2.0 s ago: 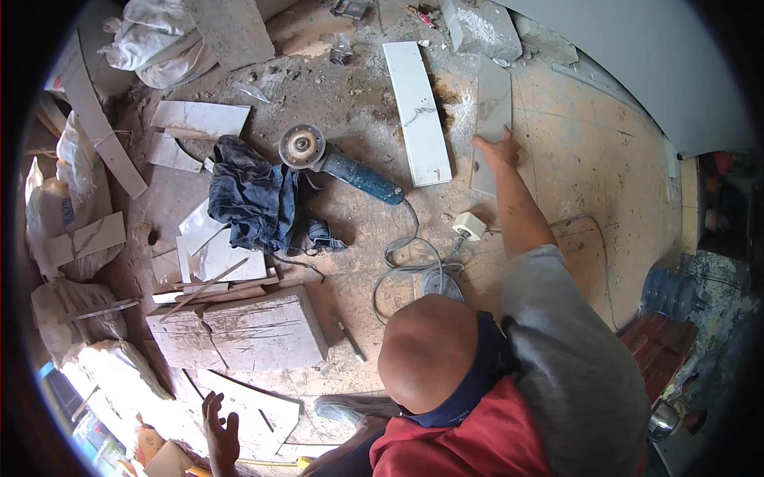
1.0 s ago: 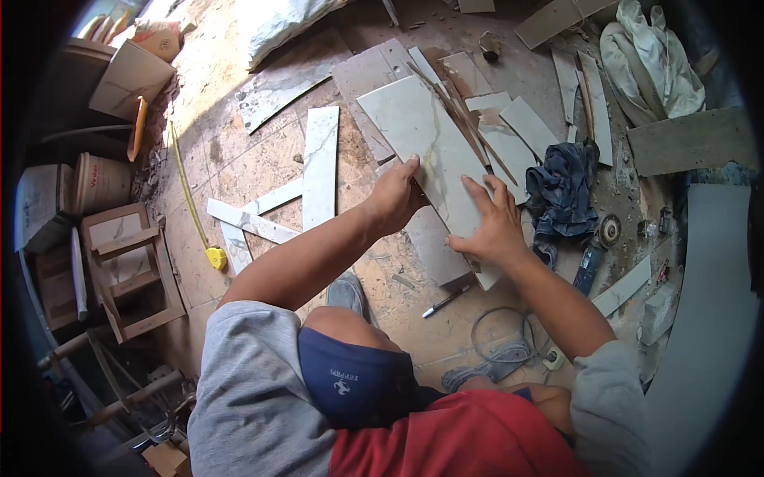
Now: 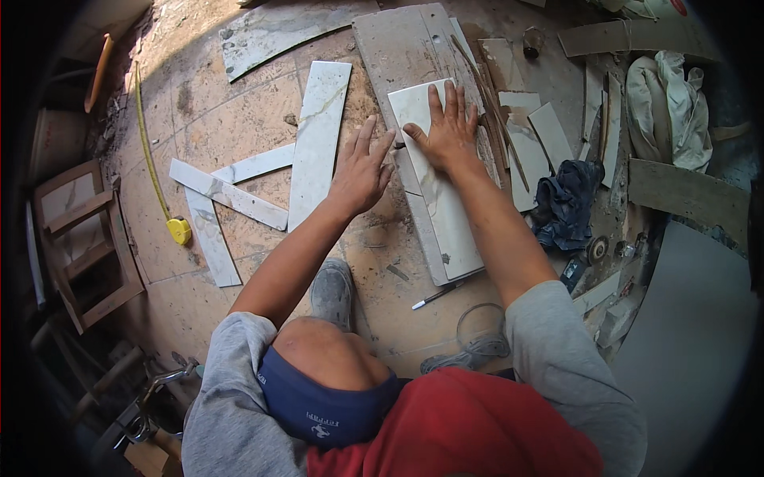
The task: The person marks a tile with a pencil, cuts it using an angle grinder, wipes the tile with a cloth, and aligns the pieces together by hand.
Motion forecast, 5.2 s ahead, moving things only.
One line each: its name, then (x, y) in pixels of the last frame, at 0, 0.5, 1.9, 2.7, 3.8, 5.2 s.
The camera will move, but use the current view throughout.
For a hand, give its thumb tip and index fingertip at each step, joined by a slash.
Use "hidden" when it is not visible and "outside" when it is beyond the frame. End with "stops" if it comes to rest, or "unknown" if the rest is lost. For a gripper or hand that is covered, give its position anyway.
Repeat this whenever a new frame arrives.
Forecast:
narrow white marble-pattern tile: (318, 143) (318, 143) (318, 143) (318, 143) (329, 155) (402, 153)
dark blue cloth: (567, 205) (561, 204) (434, 162) (438, 182) (401, 120) (561, 172)
left hand: (387, 167)/(391, 135) (387, 154)/(393, 128) (383, 125)/(399, 88) (388, 114)/(340, 60) (364, 95)/(327, 63) (434, 196)/(491, 188)
right hand: (404, 130)/(438, 88) (564, 197)/(589, 194) (427, 171)/(446, 146) (426, 205)/(445, 173) (394, 133)/(410, 102) (472, 259)/(492, 191)

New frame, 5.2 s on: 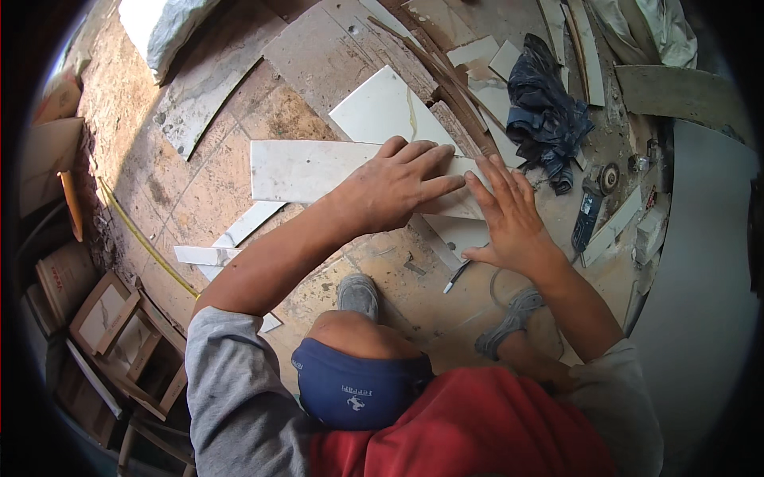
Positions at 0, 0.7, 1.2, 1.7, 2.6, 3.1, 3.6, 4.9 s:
narrow white marble-pattern tile: (364, 174) (427, 141) (426, 146) (429, 147) (427, 149) (439, 160) (447, 159) (473, 165)
left hand: (413, 201)/(466, 177) (432, 202)/(489, 207) (432, 195)/(485, 172) (434, 194)/(488, 173) (431, 193)/(481, 171) (431, 115)/(442, 81) (386, 69)/(390, 62) (381, 71)/(386, 61)
right hand: (473, 246)/(469, 178) (466, 235)/(492, 198) (469, 237)/(495, 199) (470, 237)/(495, 202) (468, 236)/(493, 201) (490, 232)/(517, 209) (498, 230)/(502, 220) (492, 227)/(497, 218)

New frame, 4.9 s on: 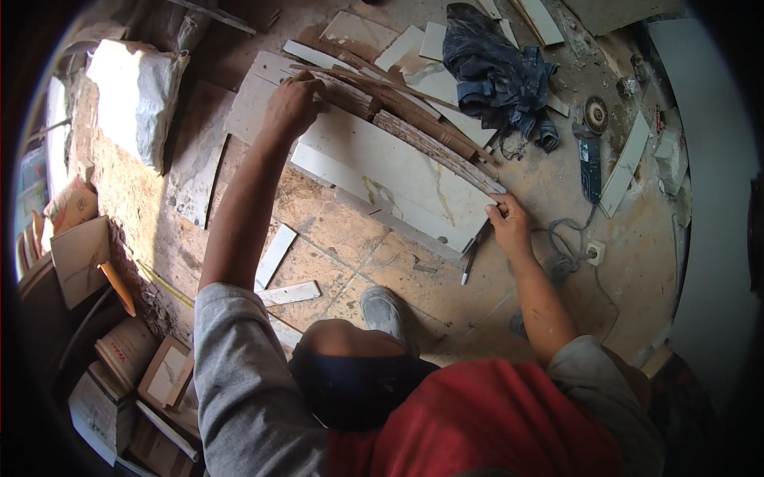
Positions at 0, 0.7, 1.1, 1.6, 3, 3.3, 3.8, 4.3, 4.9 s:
narrow white marble-pattern tile: (392, 167) (388, 167) (390, 166) (388, 165) (397, 171) (401, 174) (399, 173) (401, 173) (408, 168)
left hand: (322, 105)/(324, 94) (345, 170)/(353, 146) (349, 170)/(355, 146) (362, 168)/(356, 142) (358, 168)/(345, 146) (344, 165)/(338, 145) (338, 162)/(339, 146) (353, 156)/(351, 123) (375, 168)/(361, 131)
right hand: (488, 208)/(491, 197) (370, 158)/(373, 113) (333, 118)/(337, 94) (348, 116)/(354, 100) (464, 227)/(484, 185) (454, 236)/(477, 189) (454, 236)/(474, 188) (460, 236)/(473, 193) (468, 234)/(481, 190)

